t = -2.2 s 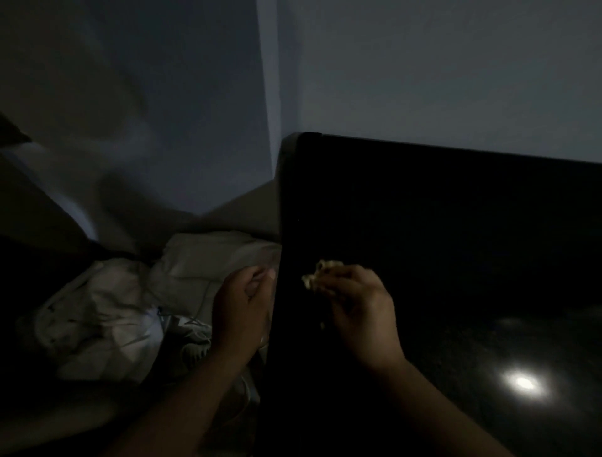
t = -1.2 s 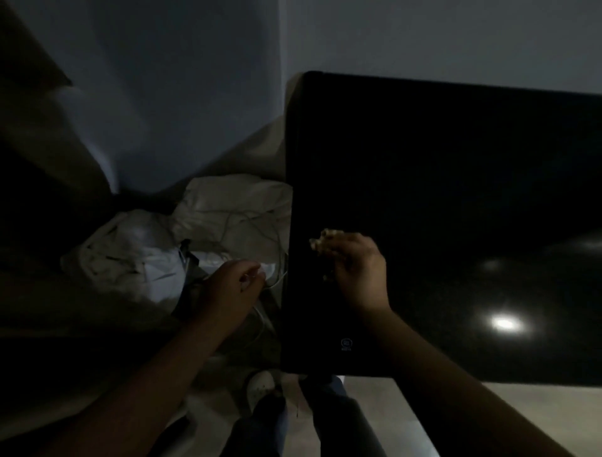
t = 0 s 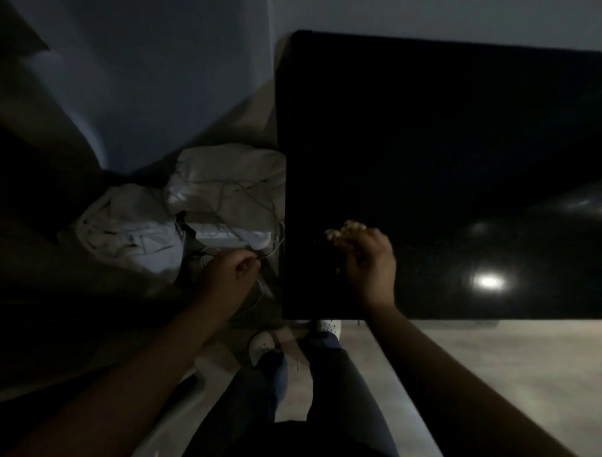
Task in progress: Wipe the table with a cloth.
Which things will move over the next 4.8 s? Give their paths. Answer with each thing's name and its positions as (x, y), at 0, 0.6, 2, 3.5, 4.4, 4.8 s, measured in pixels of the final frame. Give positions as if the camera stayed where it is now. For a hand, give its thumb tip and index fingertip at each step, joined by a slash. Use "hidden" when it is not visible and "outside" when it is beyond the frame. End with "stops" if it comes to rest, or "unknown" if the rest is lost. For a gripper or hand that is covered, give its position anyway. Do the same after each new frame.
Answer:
green checkered cloth: (345, 235) (333, 245) (287, 42) (294, 145) (310, 124) (307, 140)
left hand: (256, 258)/(255, 254) (241, 256)/(239, 256) (253, 124)/(244, 121) (232, 166)/(228, 162) (230, 193)/(224, 190) (223, 196)/(218, 193)
right hand: (348, 248)/(345, 235) (339, 237)/(337, 230) (287, 48)/(285, 51) (292, 158)/(289, 150) (305, 113)/(315, 102) (304, 139)/(313, 126)

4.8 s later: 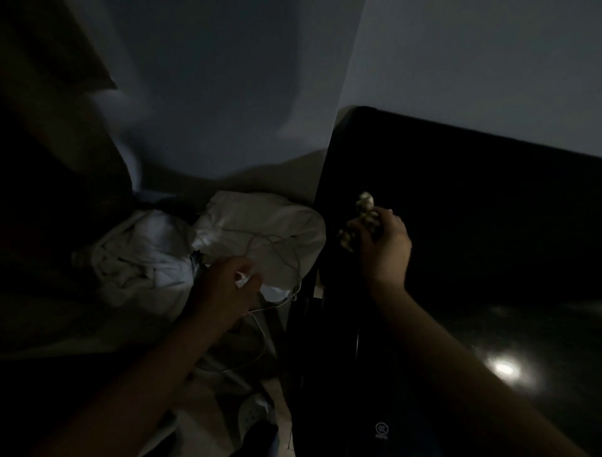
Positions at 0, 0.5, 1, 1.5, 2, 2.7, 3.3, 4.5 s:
green checkered cloth: (360, 224) (347, 265) (321, 357) (325, 427) (317, 415) outside outside outside
left hand: (260, 273)/(253, 266) (251, 275)/(247, 267) (235, 323)/(230, 319) (225, 391)/(223, 394) (221, 411)/(220, 403) outside (505, 424)/(485, 386) outside
right hand: (358, 224)/(370, 211) (334, 260)/(358, 249) (311, 352)/(335, 331) (315, 426)/(337, 409) (298, 439)/(329, 400) outside outside outside

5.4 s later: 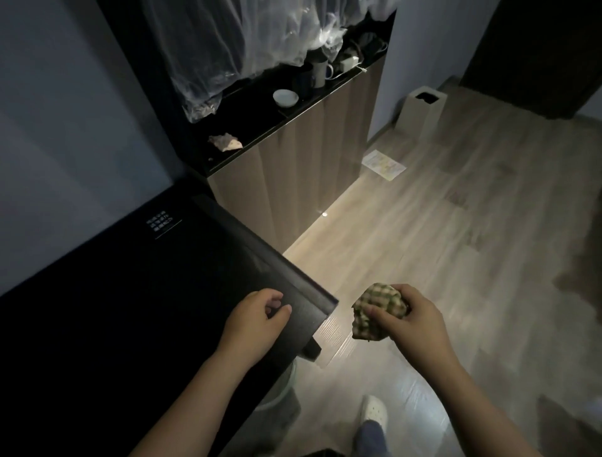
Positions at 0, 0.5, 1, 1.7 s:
green checkered cloth: (377, 310) (406, 197) (356, 132) (309, 118)
left hand: (288, 303)/(283, 293) (330, 232)/(322, 229) (314, 168)/(307, 168) (323, 166)/(314, 174)
right hand: (366, 309)/(377, 293) (396, 194)/(401, 189) (352, 132)/(353, 122) (305, 116)/(305, 112)

